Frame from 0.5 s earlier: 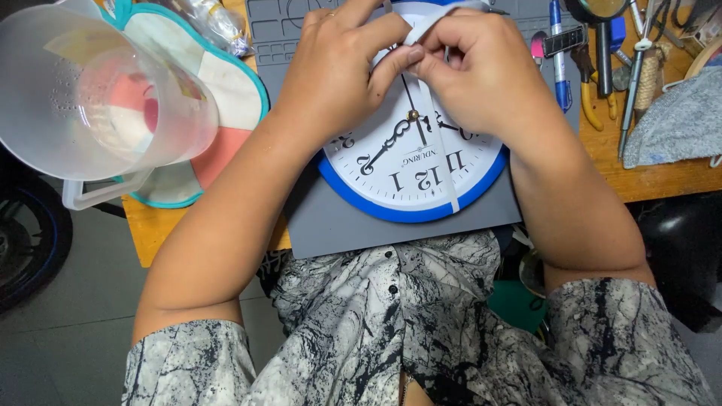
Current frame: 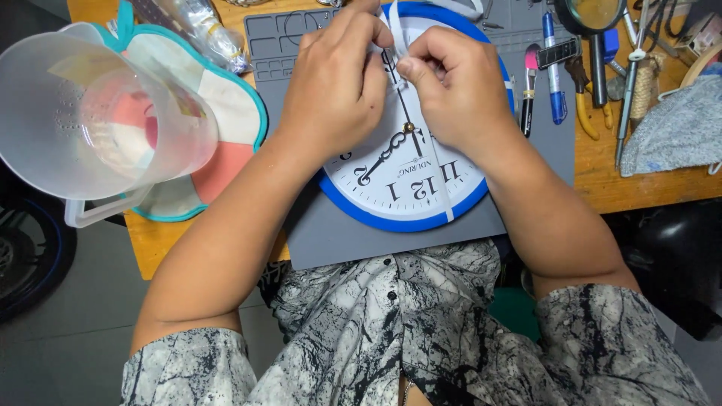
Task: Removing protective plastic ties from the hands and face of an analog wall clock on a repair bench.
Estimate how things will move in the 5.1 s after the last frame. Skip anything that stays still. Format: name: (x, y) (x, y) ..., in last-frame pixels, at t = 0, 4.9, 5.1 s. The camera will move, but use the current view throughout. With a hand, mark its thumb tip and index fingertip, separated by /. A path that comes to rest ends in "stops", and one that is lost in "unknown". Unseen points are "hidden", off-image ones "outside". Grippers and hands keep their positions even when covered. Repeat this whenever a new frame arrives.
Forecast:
long white tie strap: (406, 65) (417, 116) (413, 106)
left hand: (369, 60)/(380, 50) (382, 78)/(363, 83) (405, 138)/(378, 145)
right hand: (405, 61)/(410, 73) (406, 45)/(428, 67) (417, 36)/(433, 64)

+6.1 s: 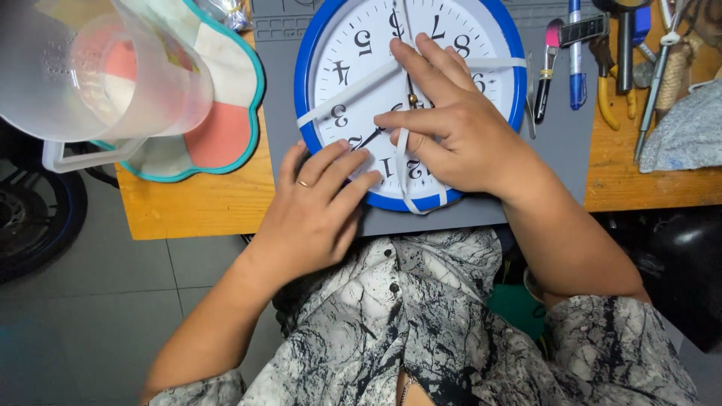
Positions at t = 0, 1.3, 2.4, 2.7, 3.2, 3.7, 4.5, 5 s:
blue-rimmed wall clock: (411, 96) (420, 90) (426, 112) (424, 110) (424, 107) (413, 111) (401, 82) (401, 81)
long white tie strap: (404, 68) (427, 78) (440, 110) (436, 108) (434, 103) (430, 120) (419, 83) (413, 91)
left hand: (356, 208)/(373, 169) (427, 187)/(428, 162) (430, 195)/(447, 175) (431, 192)/(446, 174) (424, 219)/(435, 181) (429, 167)/(447, 95) (373, 232)/(430, 85) (378, 225)/(411, 95)
right hand: (400, 128)/(376, 120) (436, 170)/(415, 161) (466, 236)/(449, 223) (459, 244)/(447, 232) (447, 232)/(440, 227) (462, 203)/(448, 213) (481, 166)/(466, 191) (478, 164)/(467, 189)

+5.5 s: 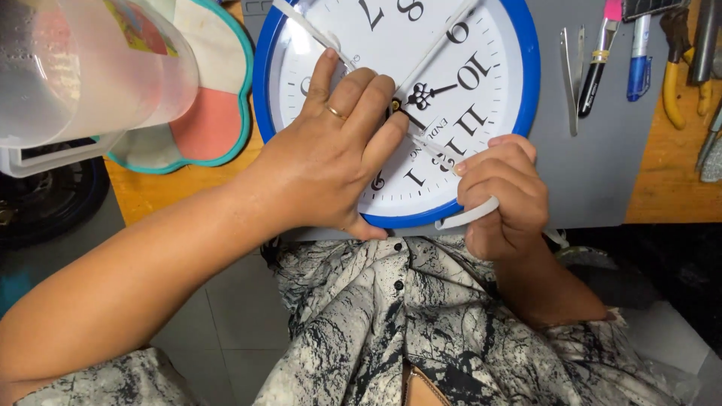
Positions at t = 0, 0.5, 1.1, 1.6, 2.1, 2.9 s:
blue-rimmed wall clock: (395, 99) (388, 118) (384, 115) (390, 103) (396, 112) (378, 132)
long white tie strap: (404, 111) (398, 130) (384, 121) (395, 110) (406, 116) (392, 132)
left hand: (380, 245)/(395, 114) (383, 252)/(391, 127) (402, 250)/(373, 139) (405, 246)/(358, 130) (391, 255)/(365, 135) (360, 247)/(260, 191)
right hand: (487, 198)/(466, 214) (481, 206)/(462, 216) (479, 228)/(462, 232) (522, 214)/(493, 233) (513, 230)/(494, 248) (458, 269)/(436, 273)

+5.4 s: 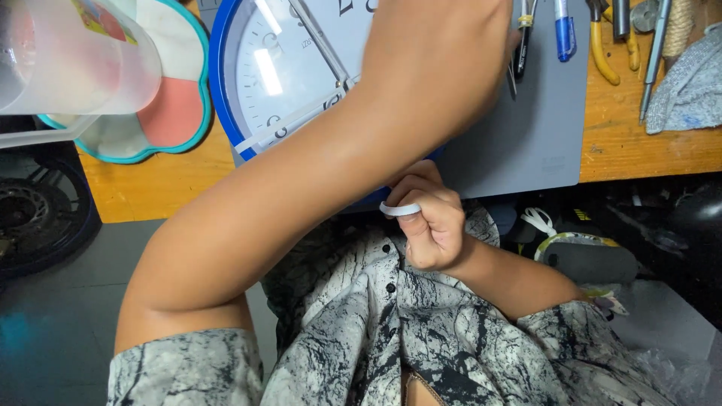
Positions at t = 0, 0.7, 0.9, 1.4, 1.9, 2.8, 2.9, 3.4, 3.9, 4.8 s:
blue-rimmed wall clock: (327, 77) (345, 95) (357, 103) (388, 112) (394, 104) (373, 90) (369, 88) (377, 98) (414, 111) (435, 157)
long white tie strap: (345, 88) (363, 100) (368, 107) (393, 125) (396, 115) (378, 99) (374, 97) (383, 92) (413, 97) (419, 155)
right hand: (405, 206)/(391, 219) (458, 196)/(441, 235) (459, 209)/(447, 245) (441, 262)/(435, 250) (422, 285)/(419, 260) (442, 270)/(434, 233) (443, 267)/(436, 234) (445, 236)/(454, 228) (539, 303)/(514, 269) outside/(504, 349)

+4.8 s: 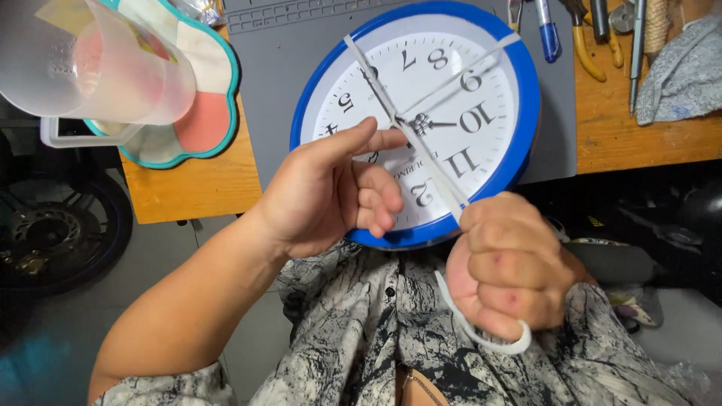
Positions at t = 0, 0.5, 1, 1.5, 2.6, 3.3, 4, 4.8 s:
blue-rimmed wall clock: (414, 124) (416, 130) (440, 127) (427, 112) (422, 116) (420, 122) (405, 120) (408, 96)
long white tie strap: (400, 123) (398, 134) (417, 140) (423, 129) (438, 130) (443, 134) (428, 126) (411, 83)
left hand: (370, 121)/(405, 147) (376, 158)/(399, 164) (424, 167)/(422, 195) (423, 136)/(433, 158) (418, 164)/(416, 163) (418, 150)/(419, 149) (416, 128)/(407, 130) (400, 85)/(393, 94)
right hand: (504, 340)/(483, 293) (422, 364)/(446, 321) (565, 358)/(529, 312) (566, 251)/(537, 255) (589, 158)/(548, 193) (613, 108)/(595, 43) (428, 123)/(431, 121) (468, 57)/(462, 84)

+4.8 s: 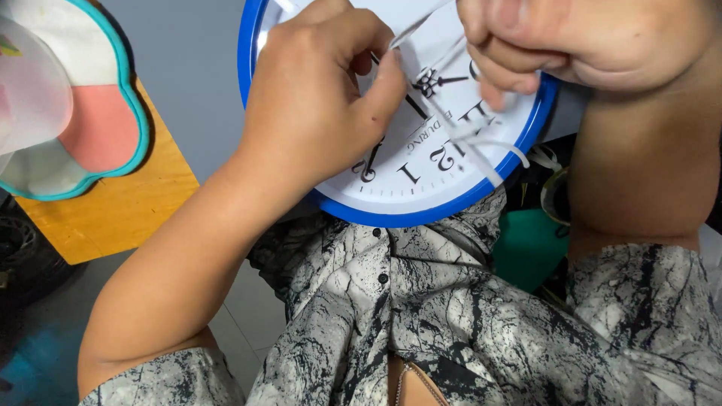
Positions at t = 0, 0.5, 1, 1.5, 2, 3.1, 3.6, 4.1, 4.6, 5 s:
blue-rimmed wall clock: (400, 77) (411, 57) (427, 67) (409, 85) (401, 86) (394, 89) (396, 85) (397, 86) (397, 79) (396, 71)
long white tie strap: (404, 56) (409, 49) (429, 53) (408, 68) (386, 67) (380, 79) (383, 84) (380, 81) (377, 78) (380, 70)
left hand: (386, 60)/(378, 76) (383, 47)/(362, 72) (387, 12)/(370, 55) (369, 46)/(363, 5) (336, 66)/(335, 72) (327, 58)/(350, 30) (395, 77)/(356, 67) (387, 77)/(358, 52) (363, 75)/(340, 85) (391, 130)/(357, 123)

